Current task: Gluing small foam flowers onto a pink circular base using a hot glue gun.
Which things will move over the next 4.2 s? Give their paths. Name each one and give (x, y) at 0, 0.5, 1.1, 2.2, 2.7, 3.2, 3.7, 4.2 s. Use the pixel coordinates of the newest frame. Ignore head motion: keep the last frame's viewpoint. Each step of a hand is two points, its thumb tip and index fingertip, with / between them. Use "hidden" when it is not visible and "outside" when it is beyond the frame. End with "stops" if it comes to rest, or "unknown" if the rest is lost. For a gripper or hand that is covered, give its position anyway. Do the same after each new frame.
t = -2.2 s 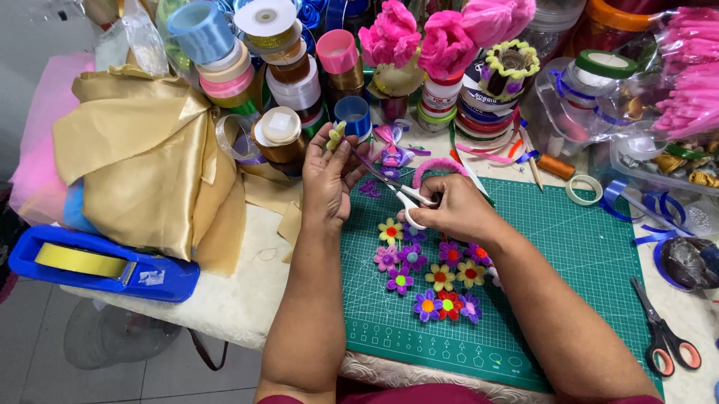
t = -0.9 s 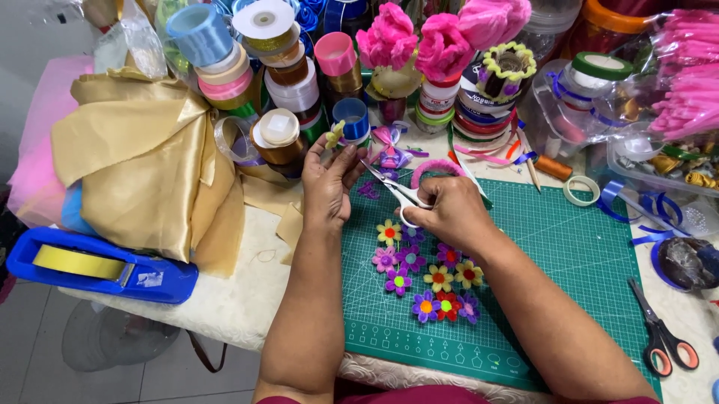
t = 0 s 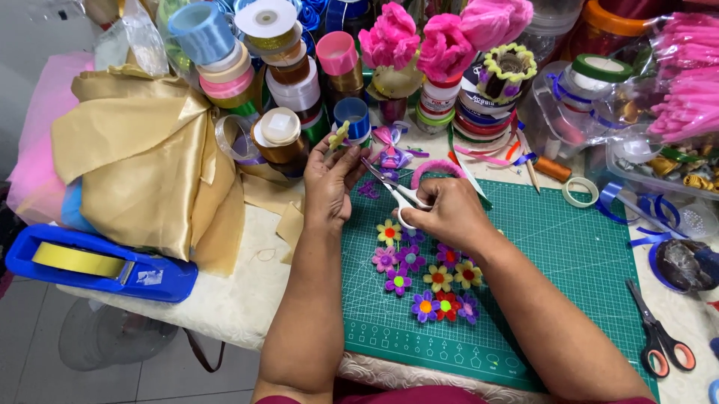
small white-handled scissors: (398, 192) (402, 190) (400, 193) (462, 175) (542, 207) (536, 220) (533, 214) (532, 211)
yellow flower with purple centre: (338, 136) (335, 134) (342, 134) (338, 136) (357, 141) (367, 141) stops
left hand: (358, 146)/(337, 133) (353, 145)/(336, 135) (358, 147)/(340, 135) (354, 146)/(342, 138) (364, 148)/(365, 142) (371, 144)/(372, 146) stops
right hand: (403, 215)/(423, 216) (407, 211)/(422, 212) (407, 213)/(420, 213) (464, 191)/(468, 184) (540, 229)/(573, 225) (540, 240)/(549, 235) (536, 230)/(549, 233) (528, 229)/(539, 232)

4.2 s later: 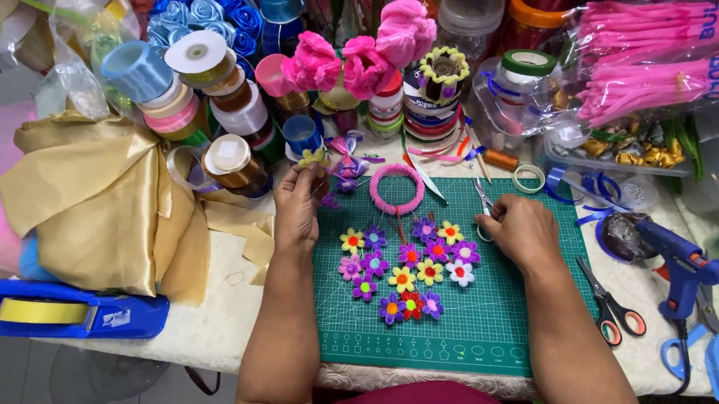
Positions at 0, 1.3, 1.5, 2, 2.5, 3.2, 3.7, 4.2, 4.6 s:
yellow flower with purple centre: (311, 159) (313, 157) (317, 159) (304, 158) (319, 165) (315, 162) (310, 160) (318, 184) (425, 330)
left hand: (318, 162)/(316, 164) (314, 163)/(313, 161) (315, 164)/(314, 163) (303, 163)/(303, 159) (316, 167)/(309, 161) (306, 166)/(308, 156) (312, 167)/(312, 160) (317, 191)/(324, 185) (424, 335)/(424, 325)
right hand: (482, 221)/(493, 223) (479, 218)/(492, 222) (479, 219)/(492, 222) (479, 217)/(492, 221) (481, 216)/(492, 219) (477, 213)/(490, 214) (481, 207)/(495, 213) (470, 289)/(469, 284) (426, 347)/(422, 320)

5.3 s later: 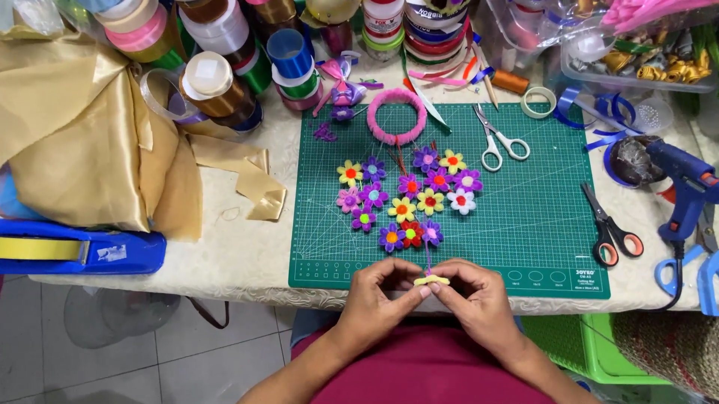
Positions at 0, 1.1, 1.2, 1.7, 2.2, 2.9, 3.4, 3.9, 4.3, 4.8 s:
yellow flower with purple centre: (430, 281) (428, 272) (427, 273) (425, 310) (434, 306) (421, 277) (418, 267) (418, 266) (418, 266) (417, 258)
left hand: (430, 291)/(424, 276) (422, 255)/(423, 262) (432, 270)/(426, 262) (437, 293)/(430, 286) (407, 252)/(433, 233) (409, 249)/(446, 225) (410, 252)/(445, 226) (406, 255)/(448, 227) stops
right hand: (430, 285)/(426, 275) (424, 274)/(421, 278) (427, 275)/(423, 279) (441, 327)/(428, 314) (447, 326)/(438, 314) (428, 294)/(423, 284) (422, 282)/(421, 276) (417, 278)/(417, 278) (416, 277)/(419, 277) (422, 276)/(416, 267)

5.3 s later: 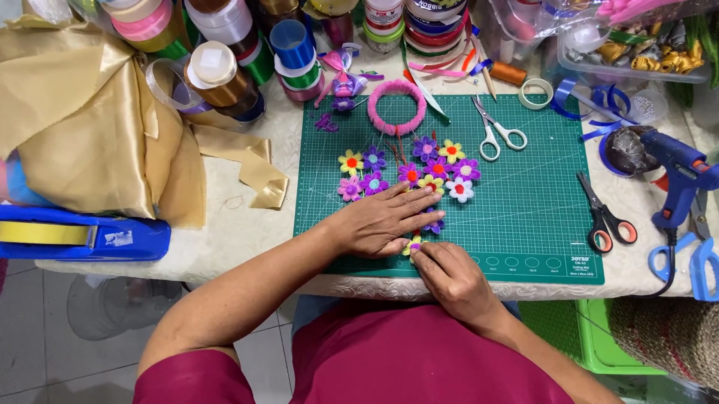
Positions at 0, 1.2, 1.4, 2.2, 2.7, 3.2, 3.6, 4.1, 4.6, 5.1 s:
yellow flower with purple centre: (412, 247) (418, 226) stops
fuzzy pink ring with hanging flowers: (397, 108) (397, 108) (395, 107) (394, 107) (395, 104) (397, 94) (397, 85) (396, 81) stops
left hand: (403, 244)/(443, 215) (366, 123)/(373, 114) (365, 116)/(374, 108) (370, 121)/(379, 110) (370, 117)/(377, 108) (372, 107)/(379, 98) (370, 98)/(378, 91) (369, 95)/(376, 85) (394, 127)/(401, 112) (329, 100)/(330, 88)
right hand: (416, 259)/(411, 253) (450, 122)/(444, 119) (440, 122)/(438, 119) (424, 123)/(418, 114) (422, 115)/(418, 108) (423, 105)/(419, 99) (423, 96)/(418, 90) (426, 93)/(418, 85) (456, 146)/(451, 135) (434, 169)/(429, 159)

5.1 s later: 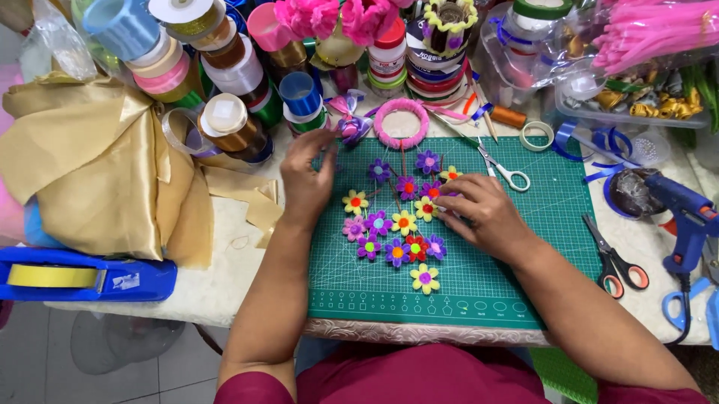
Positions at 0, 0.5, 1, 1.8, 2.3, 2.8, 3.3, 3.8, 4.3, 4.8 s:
left hand: (336, 146)/(338, 135) (373, 213)/(377, 185) (398, 246)/(388, 205) (375, 222)/(378, 184) (380, 224)/(378, 183) (446, 278)/(432, 231) (444, 273)/(439, 232) (435, 267)/(435, 228) (423, 260)/(425, 223) (430, 277)/(425, 236)
right hand: (439, 212)/(434, 202) (437, 213)/(431, 204) (436, 212)/(430, 205) (435, 219)/(428, 206) (449, 206)/(448, 192) (455, 201)/(456, 185) (441, 217)/(439, 200) (442, 215)/(440, 199) (447, 212)/(444, 196) (447, 209)/(443, 193)

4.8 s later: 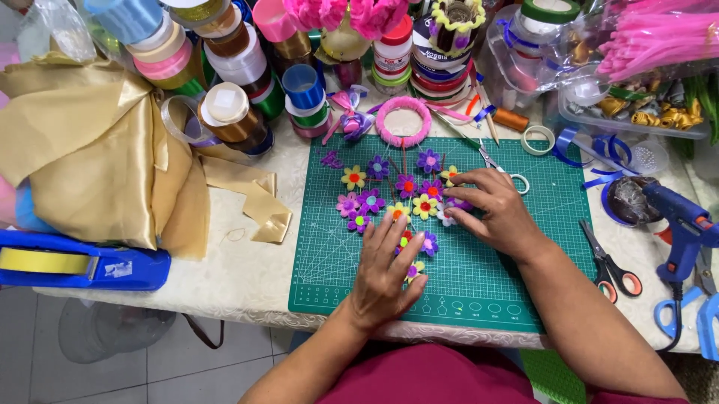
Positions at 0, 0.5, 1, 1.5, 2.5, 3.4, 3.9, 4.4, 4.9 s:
left hand: (428, 277)/(425, 236) (412, 298)/(407, 285) (414, 293)/(409, 282) (412, 293)/(406, 283) (413, 294)/(406, 285) (429, 276)/(407, 232) (413, 189)/(362, 110) (400, 172)/(362, 108) (360, 189)/(359, 164)
right hand: (447, 210)/(443, 193) (449, 210)/(447, 191) (448, 210)/(446, 192) (449, 209)/(445, 193) (449, 209)/(447, 192) (468, 182)/(470, 162) (499, 195)/(541, 124) (481, 170)/(505, 128) (500, 161)/(506, 145)

